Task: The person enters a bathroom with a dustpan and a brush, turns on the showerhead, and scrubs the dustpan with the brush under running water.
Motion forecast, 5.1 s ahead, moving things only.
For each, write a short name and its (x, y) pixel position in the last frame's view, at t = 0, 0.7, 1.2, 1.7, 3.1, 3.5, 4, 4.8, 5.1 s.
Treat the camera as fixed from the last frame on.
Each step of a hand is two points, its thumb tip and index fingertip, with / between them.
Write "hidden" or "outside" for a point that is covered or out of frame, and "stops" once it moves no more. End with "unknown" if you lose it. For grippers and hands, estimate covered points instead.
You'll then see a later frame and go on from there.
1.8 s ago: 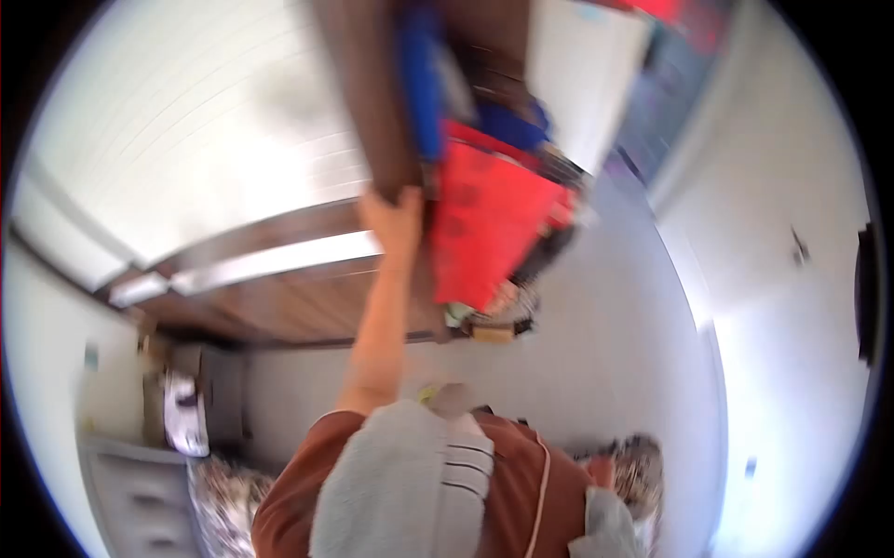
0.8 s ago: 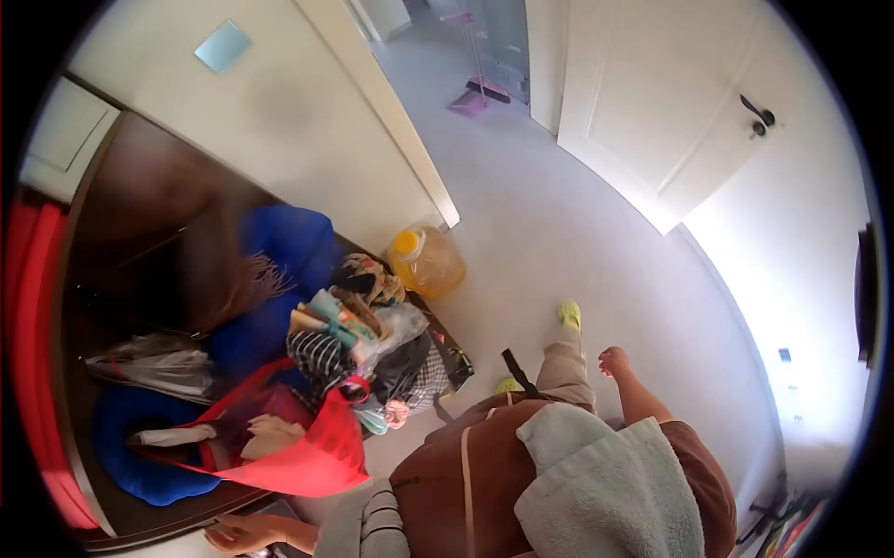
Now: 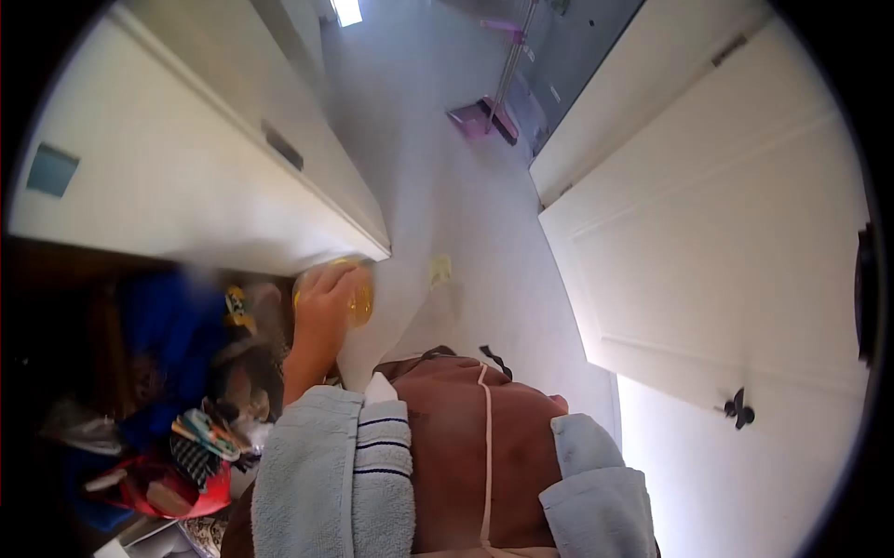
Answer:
purple long-handled dustpan: (474, 120) (474, 120) (471, 105) (395, 79) (192, 133) (159, 173) (130, 214) (116, 236) (113, 245)
purple broom: (499, 120) (499, 120) (496, 110) (411, 66) (210, 92) (188, 74) (145, 155) (110, 220) (112, 227)
left hand: (351, 291)/(360, 269) (381, 61)/(369, 67) (381, 43)/(372, 47) (349, 21)/(342, 26) (153, 73)/(150, 77) (119, 142)/(121, 147) (102, 194)/(101, 196) (93, 235)/(94, 237) (95, 242)/(96, 245)
right hand: (544, 403)/(547, 407) (537, 94)/(540, 93) (495, 32)/(497, 33) outside (156, 72)/(152, 76) (148, 80)/(146, 82) (114, 132)/(114, 133) (83, 213)/(84, 214) (86, 226)/(88, 226)

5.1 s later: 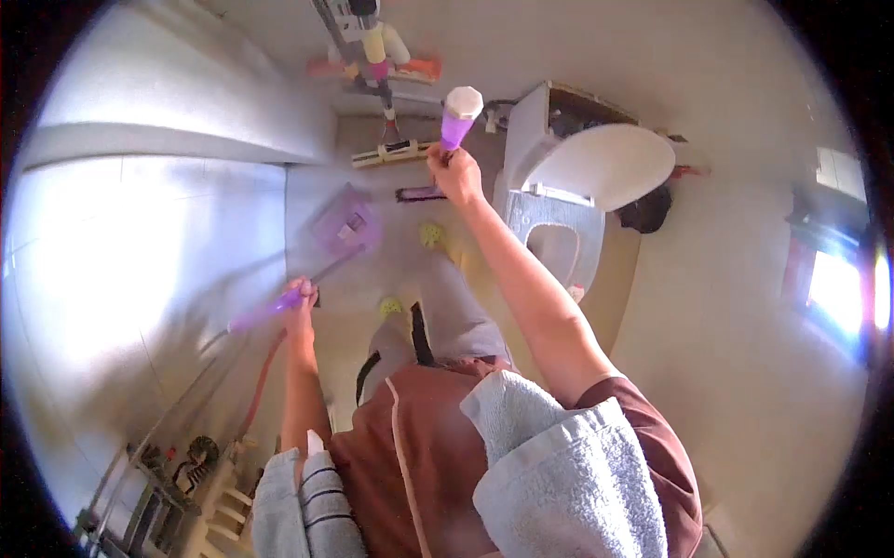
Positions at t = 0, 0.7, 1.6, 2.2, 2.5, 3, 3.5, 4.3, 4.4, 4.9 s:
purple long-handled dustpan: (348, 226) (336, 186) (317, 274) (329, 279) (323, 268) (315, 250) (352, 251) (351, 262) stops
purple broom: (422, 193) (435, 160) (427, 188) (416, 212) (412, 209) (406, 204) (399, 199) stops
gray handheld showerhead: hidden hidden hidden hidden hidden (139, 455) (272, 325) (255, 301) (251, 301) (320, 283)
left hand: (307, 287)/(304, 281) (359, 242)/(353, 237) (227, 450)/(223, 447) unknown
right hand: (432, 157)/(437, 151) (439, 110)/(447, 99) (396, 211)/(391, 198) (342, 273)/(309, 256) unknown

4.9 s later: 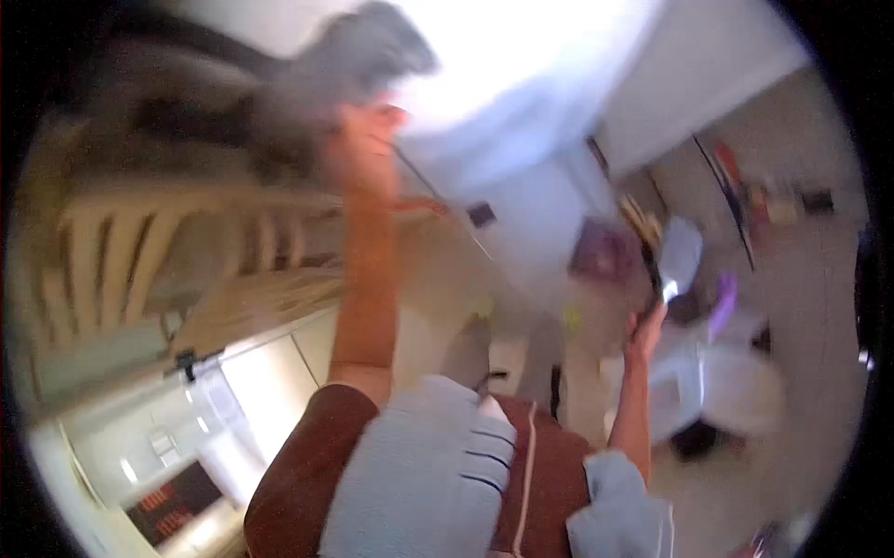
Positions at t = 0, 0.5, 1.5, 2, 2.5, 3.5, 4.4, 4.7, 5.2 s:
gray handheld showerhead: (676, 265) (679, 293) (673, 296) (686, 289) (684, 304) (678, 305) hidden hidden hidden
left hand: (344, 108)/(375, 103) (541, 192)/(548, 189) (471, 226)/(473, 228) (456, 241)/(461, 245) (459, 248)/(460, 253) (400, 132)/(421, 107) (421, 323)/(435, 318) (359, 302)/(366, 296) (377, 306)/(383, 297)
right hand: (663, 305)/(644, 306) (660, 327)/(632, 326) (656, 322)/(632, 323) (666, 316)/(642, 315) (659, 331)/(636, 328) (657, 333)/(635, 333) unknown

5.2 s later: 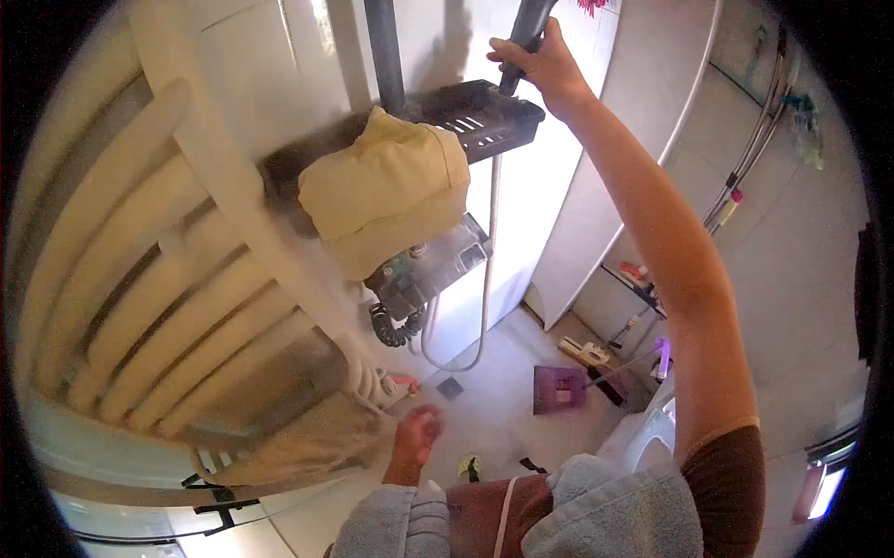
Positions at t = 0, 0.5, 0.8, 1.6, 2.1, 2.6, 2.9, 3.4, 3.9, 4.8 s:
gray handheld showerhead: (528, 28) (514, 35) (519, 47) (519, 44) (509, 33) outside outside outside outside hidden
left hand: (429, 416)/(431, 408) (430, 423)/(432, 416) (422, 430)/(424, 423) (416, 432)/(418, 423) (413, 434)/(415, 426) (407, 437)/(411, 432) (407, 426)/(411, 419) (418, 430)/(421, 422) (419, 432)/(423, 423) (472, 401)/(470, 406)
right hand: (492, 43)/(519, 30) (485, 43)/(517, 23) (491, 42)/(519, 25) (492, 38)/(524, 19) (489, 44)/(501, 23) (503, 44)/(523, 32) (493, 35)/(509, 22) (498, 39)/(513, 24) (506, 40)/(519, 25) (568, 282)/(565, 270)

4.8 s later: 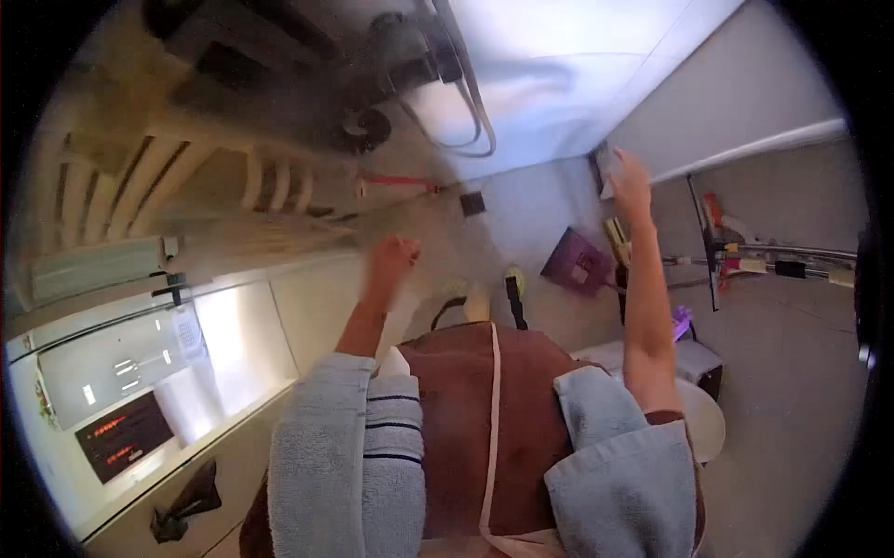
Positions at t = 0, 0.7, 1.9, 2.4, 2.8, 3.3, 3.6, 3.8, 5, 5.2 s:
pink scrub brush: hidden hidden (669, 475) (669, 475) (669, 475) (665, 474) (672, 490) (673, 504) (545, 482) (542, 466)
left hand: (410, 245)/(407, 249) (410, 264)/(405, 265) (594, 506)/(595, 503) (626, 501)/(623, 500) (630, 480)/(628, 479) (622, 489)/(619, 489) (623, 486)/(622, 485) (628, 488)/(625, 487) (510, 484)/(508, 475) (437, 460)/(432, 455)
right hand: (613, 166)/(619, 150) (546, 415)/(539, 410) (516, 545)/(515, 540) (599, 540)/(597, 537) (662, 496)/(663, 494) (667, 478)/(668, 478) (670, 491)/(670, 490) (674, 503)/(673, 502) (543, 507)/(542, 503) (533, 492)/(537, 488)

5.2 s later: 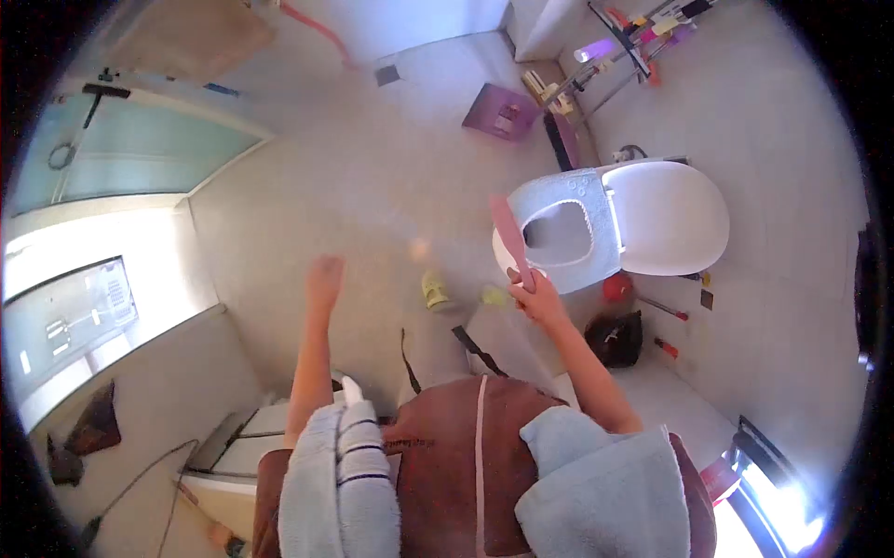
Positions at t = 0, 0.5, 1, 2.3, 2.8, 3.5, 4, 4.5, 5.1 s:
purple long-handled dustpan: (501, 112) (501, 112) (501, 112) hidden (503, 83) (509, 86) (508, 88) (511, 90) (516, 97)
pink scrub brush: (511, 240) (440, 212) (448, 159) hidden (536, 110) (522, 110) (529, 110) (519, 80) (553, 99)
left hand: (343, 260)/(339, 262) (337, 233)/(347, 224) (328, 127)/(332, 134) unknown
right hand: (512, 291)/(516, 288) (471, 247)/(471, 239) (450, 202)/(454, 205) unknown

